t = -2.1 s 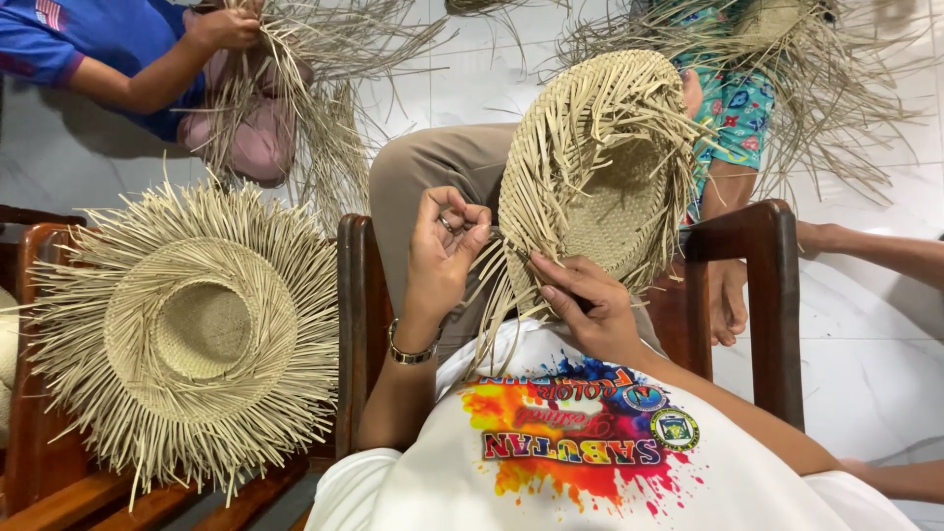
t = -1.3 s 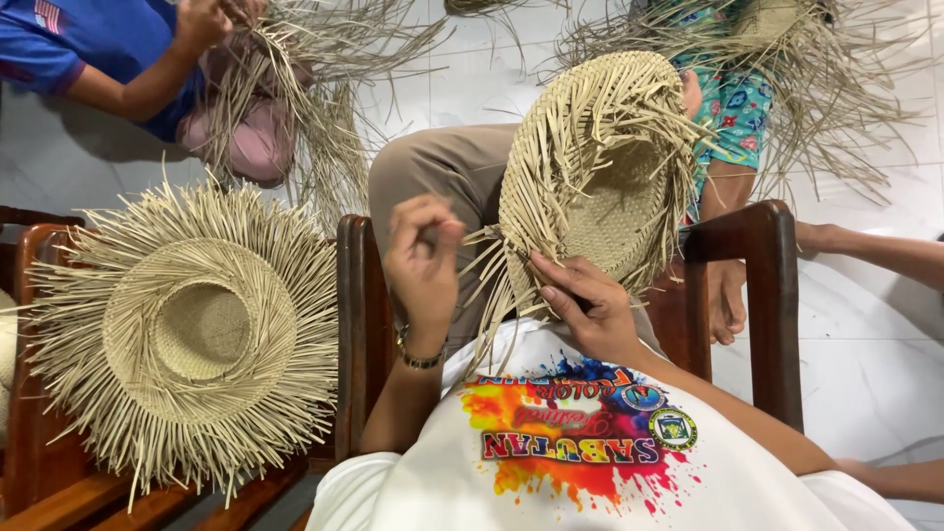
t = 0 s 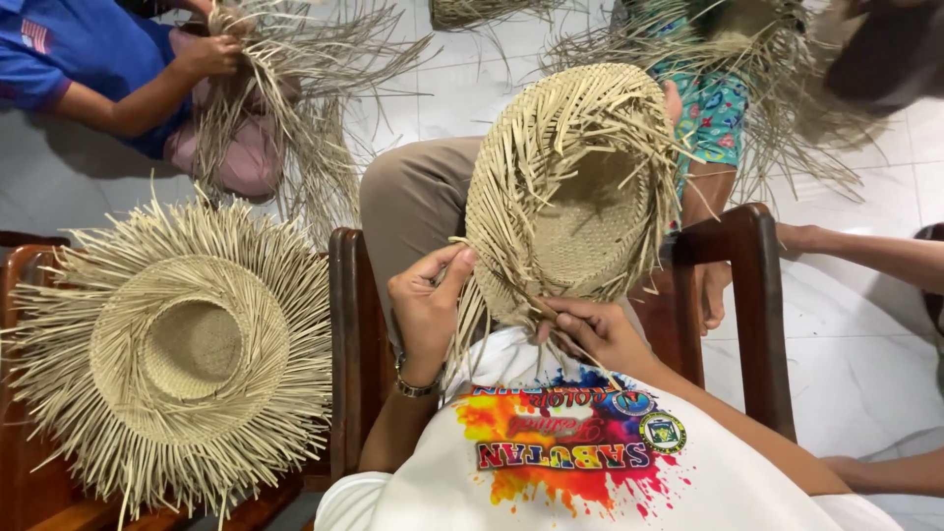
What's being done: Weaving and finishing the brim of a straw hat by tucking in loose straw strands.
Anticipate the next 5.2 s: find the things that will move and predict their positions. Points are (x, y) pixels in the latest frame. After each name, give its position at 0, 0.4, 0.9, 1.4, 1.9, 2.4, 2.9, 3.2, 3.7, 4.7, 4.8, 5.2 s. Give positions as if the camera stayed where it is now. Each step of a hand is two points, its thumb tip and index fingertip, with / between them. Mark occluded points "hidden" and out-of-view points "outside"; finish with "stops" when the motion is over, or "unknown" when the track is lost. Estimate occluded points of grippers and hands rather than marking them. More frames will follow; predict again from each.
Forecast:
thin wooden-handled weaving tool: (540, 305) (548, 304) (568, 314) (638, 260) (529, 283) stops
left hand: (471, 253)/(470, 246) (471, 249)/(470, 244) (468, 251)/(463, 236) (469, 262)/(468, 252) (471, 263)/(478, 256) (465, 272)/(473, 264) (465, 273)/(475, 266) (469, 267)/(474, 263) stops
right hand: (564, 309)/(538, 293) (573, 317)/(548, 296) (582, 330)/(567, 309) (627, 263)/(635, 249) (556, 312)/(541, 291) stops

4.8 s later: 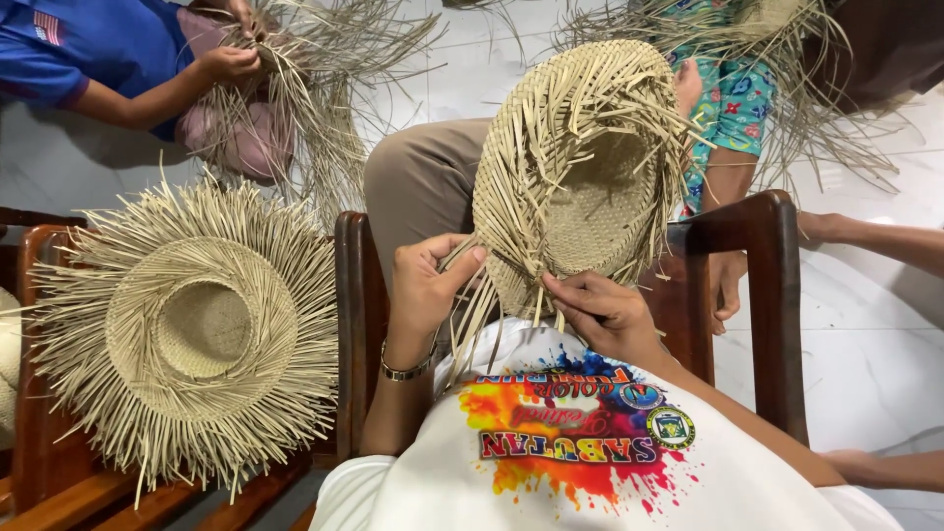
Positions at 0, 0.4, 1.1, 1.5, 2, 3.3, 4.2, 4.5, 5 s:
left hand: (478, 252)/(483, 245) (479, 252)/(483, 247) (482, 246)/(485, 242) (481, 248)/(484, 244) (481, 249)/(484, 244) (474, 242)/(486, 245) (482, 250)/(494, 257) (464, 236)/(475, 236) (478, 246)/(485, 253)
right hand: (557, 302)/(548, 284) (558, 301)/(549, 284) (557, 302)/(550, 284) (551, 311)/(545, 283) (547, 303)/(543, 278) (555, 291)/(542, 277) (540, 290)/(533, 270) (540, 295)/(535, 270) (541, 298)/(534, 273)

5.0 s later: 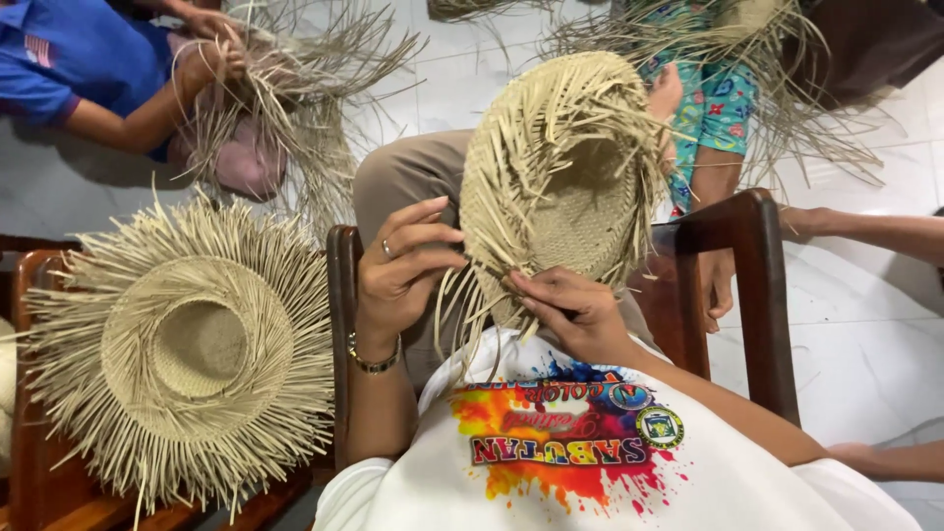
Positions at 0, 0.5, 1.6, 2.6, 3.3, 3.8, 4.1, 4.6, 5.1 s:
thin wooden-handled weaving tool: (503, 273) (504, 274) (503, 275) (493, 275) (492, 277) (506, 290) (519, 299) (523, 286) (526, 298)
left hand: (459, 254)/(466, 261) (431, 344)/(435, 358) (462, 254)/(456, 254) (457, 249)/(450, 247) (456, 275)/(458, 272) (461, 267)/(463, 262) (459, 264)/(460, 259) (467, 263)/(467, 264) (461, 266)/(466, 266)
right hand: (526, 303)/(517, 279) (524, 305)/(516, 287) (523, 304)/(512, 280) (516, 303)/(508, 278) (512, 306)/(507, 282) (526, 315)/(513, 284) (538, 307)/(515, 277) (549, 313)/(523, 288) (554, 311)/(521, 291)

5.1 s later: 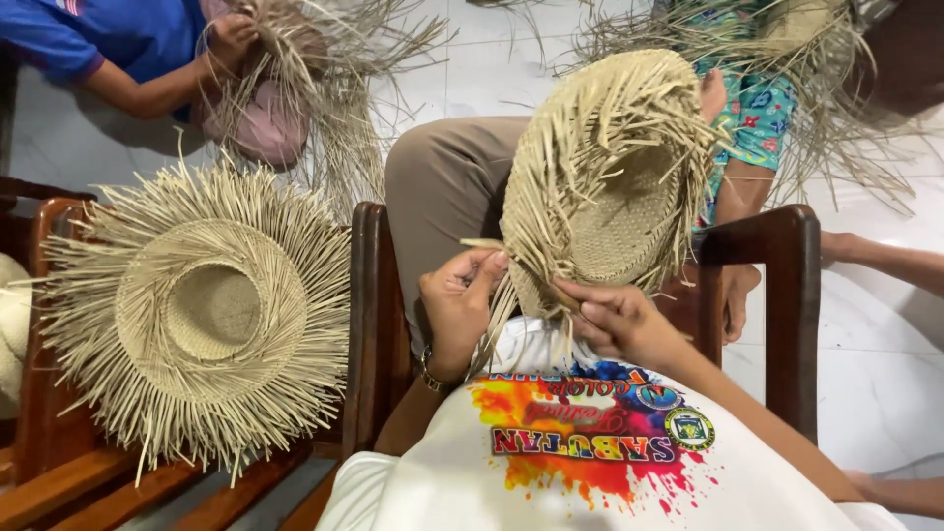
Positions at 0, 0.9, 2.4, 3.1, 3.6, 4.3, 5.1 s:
thin wooden-handled weaving tool: (559, 294) (578, 309) (549, 266) (543, 265) (553, 275) (592, 267) (604, 170)
left hand: (501, 254)/(504, 255) (471, 245)/(470, 233) (493, 244)/(501, 234) (499, 242)/(502, 234) (486, 236)/(496, 235) (494, 258)/(499, 245) (499, 272)/(503, 248)
right hand: (586, 309)/(555, 285) (627, 340)/(593, 311) (577, 299)/(556, 280) (563, 297)/(552, 269) (578, 316)/(564, 282) (599, 291)/(597, 263) (548, 203)/(566, 213)

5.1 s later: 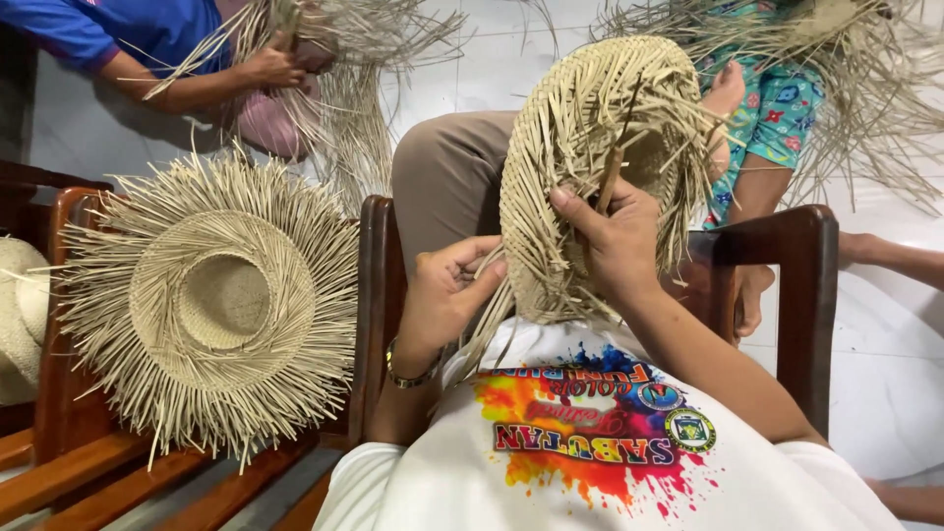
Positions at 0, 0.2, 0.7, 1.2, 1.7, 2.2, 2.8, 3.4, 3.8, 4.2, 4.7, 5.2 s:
thin wooden-handled weaving tool: (614, 162) (614, 163) (608, 180) (560, 284) (566, 281) (562, 277) (564, 278) (562, 277) (560, 273) (557, 268) (547, 266) (541, 257)
left hand: (503, 266)/(508, 242) (483, 251)/(486, 231) (500, 260)/(505, 249) (504, 274)/(511, 266) (506, 268)/(513, 260) (507, 260)/(513, 261) (505, 256)/(513, 257) (508, 254)/(511, 251) (506, 256)/(510, 254) (508, 253)/(512, 253) (508, 253)/(511, 259) (502, 241)/(510, 240)
right hand: (556, 196)/(573, 206) (554, 196)/(576, 211) (576, 206)/(572, 207) (598, 305)/(570, 293) (601, 305)/(573, 291) (590, 302)/(567, 288) (588, 306)/(571, 290) (586, 307)/(574, 291) (591, 309)/(574, 282) (577, 318)/(569, 275) (573, 310)/(558, 274) (575, 293)/(550, 267)

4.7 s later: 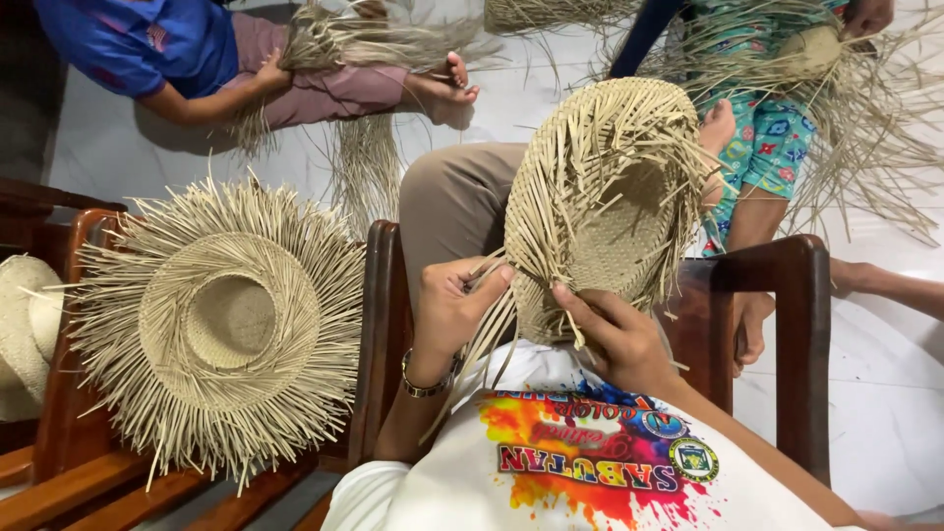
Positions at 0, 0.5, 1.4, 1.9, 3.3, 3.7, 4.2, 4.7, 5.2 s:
thin wooden-handled weaving tool: (546, 285) (540, 276) (533, 270) (540, 268) (531, 272) (542, 292) (546, 299) (563, 322) (561, 326)
left hand: (508, 272)/(511, 278) (502, 260)/(509, 259) (501, 255)/(510, 256) (494, 260)/(504, 262) (500, 273)/(501, 263) (501, 270)/(500, 261) (497, 262)/(502, 258) (492, 260)/(493, 252) (501, 269)/(501, 262)
right hand: (570, 328)/(556, 293) (573, 312)/(548, 286) (563, 300)/(540, 276) (566, 304)/(550, 271) (559, 304)/(540, 280) (557, 313)/(562, 300) (568, 325)/(563, 308) (576, 340)/(568, 329) (556, 346)/(561, 326)

